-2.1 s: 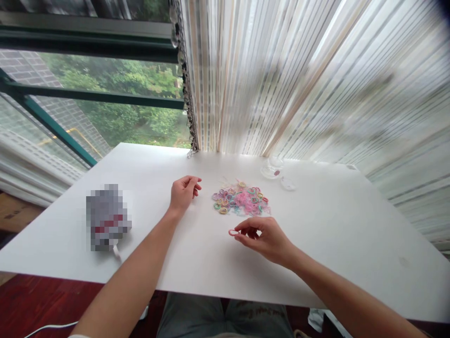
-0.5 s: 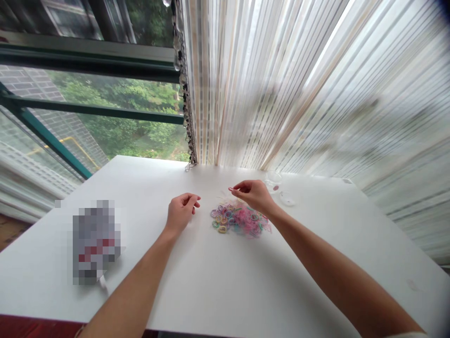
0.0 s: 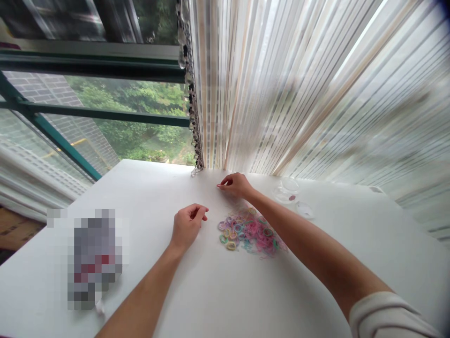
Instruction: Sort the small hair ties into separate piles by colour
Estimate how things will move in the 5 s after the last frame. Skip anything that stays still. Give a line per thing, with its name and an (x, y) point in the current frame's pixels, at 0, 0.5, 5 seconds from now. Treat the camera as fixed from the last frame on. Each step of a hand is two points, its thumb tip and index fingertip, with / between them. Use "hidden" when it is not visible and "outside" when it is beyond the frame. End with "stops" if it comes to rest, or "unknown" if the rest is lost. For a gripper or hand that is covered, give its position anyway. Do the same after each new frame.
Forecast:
right hand: (218, 186)/(222, 186) (228, 188)/(229, 185) unknown

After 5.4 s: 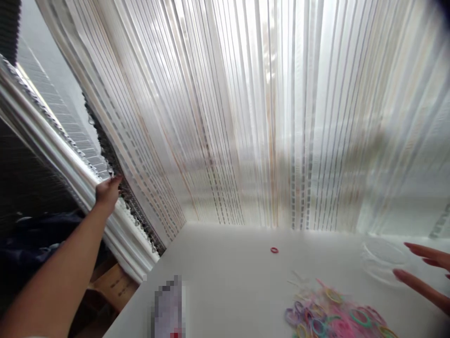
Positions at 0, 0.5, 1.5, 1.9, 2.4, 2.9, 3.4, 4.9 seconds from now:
striped sheer curtain: (246, 117) (290, 178) stops
pink hair tie: hidden hidden (375, 310) (375, 310) (375, 310) (375, 310) (375, 310) (367, 299)
left hand: (124, 170)/(120, 182) (146, 187)/(145, 180) (265, 243)/(270, 249) (267, 244)/(270, 249) unknown

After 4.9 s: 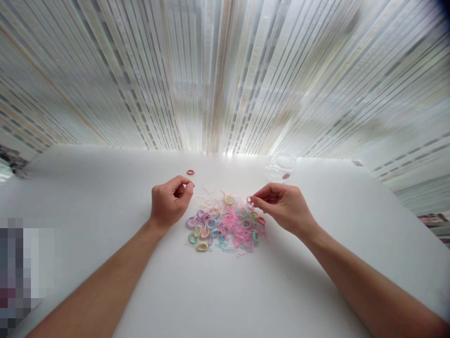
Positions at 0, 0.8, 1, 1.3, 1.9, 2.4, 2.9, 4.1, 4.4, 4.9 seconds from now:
pink hair tie: (250, 201) (216, 191) (217, 190) (218, 192) (214, 171) (210, 173) stops
clear plastic container: (281, 169) (281, 169) (281, 169) (281, 169) (281, 169) (281, 169) (281, 169) (286, 172) (306, 174) (352, 166)
left hand: (190, 186)/(190, 189) (217, 190)/(216, 201) (219, 191)/(216, 200) (218, 193)/(217, 198) (196, 185)/(197, 191) (195, 186)/(197, 192) (195, 186)/(196, 191) (197, 187)/(197, 191) (198, 187)/(196, 191) (196, 187)/(193, 188)
right hand: (250, 201)/(254, 201) (225, 194)/(218, 199) (224, 196)/(218, 193) (219, 196)/(217, 190) (214, 172)/(215, 172) (210, 174)/(211, 171) (263, 183)/(260, 183) (279, 181)/(287, 163) (299, 180)/(306, 166) (345, 171)/(360, 161)

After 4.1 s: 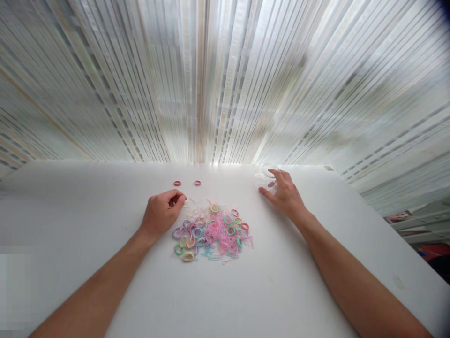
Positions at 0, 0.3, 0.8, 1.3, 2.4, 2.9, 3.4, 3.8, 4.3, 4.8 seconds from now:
clear plastic container: (267, 179) (285, 180) (325, 171) (328, 176) stops
right hand: (262, 188)/(268, 171) (280, 186)/(286, 173) (319, 176)/(331, 167) (283, 210)/(295, 188) (326, 195)/(344, 181) (241, 195)/(240, 197) (251, 208)/(253, 211) (251, 228)/(251, 231) stops

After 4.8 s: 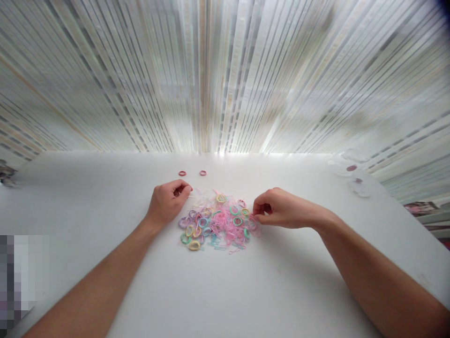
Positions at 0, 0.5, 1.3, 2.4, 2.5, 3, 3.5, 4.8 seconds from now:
red hair tie: (252, 217) (241, 204) (223, 205) (191, 167) (188, 166) (178, 172) stops
left hand: (190, 188)/(190, 193) (194, 187)/(195, 192) (224, 207)/(223, 211) (167, 177)/(170, 181) (168, 178)/(170, 182) (165, 177)/(168, 181) (165, 177)/(168, 181) (174, 181)/(176, 184)
right hand: (261, 219)/(261, 224) (241, 202)/(245, 206) (220, 210)/(225, 208) (190, 167)/(197, 171) (187, 167)/(193, 169) (179, 171)/(185, 172) (182, 165)/(186, 165) (237, 211)/(239, 216)

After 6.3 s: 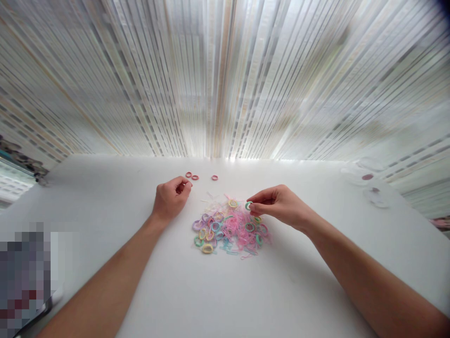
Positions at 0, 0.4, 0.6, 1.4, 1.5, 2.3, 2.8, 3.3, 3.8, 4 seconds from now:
green hair tie: (249, 206) (250, 179) (244, 172) (236, 178) stops
right hand: (249, 208)/(246, 205) (248, 180)/(251, 178) (242, 172)/(245, 171) (240, 173)/(241, 175) (242, 172)/(242, 174) (241, 204)/(240, 208) (236, 208)/(232, 212) (235, 206)/(233, 208) (238, 207)/(236, 208) (240, 206)/(237, 206)

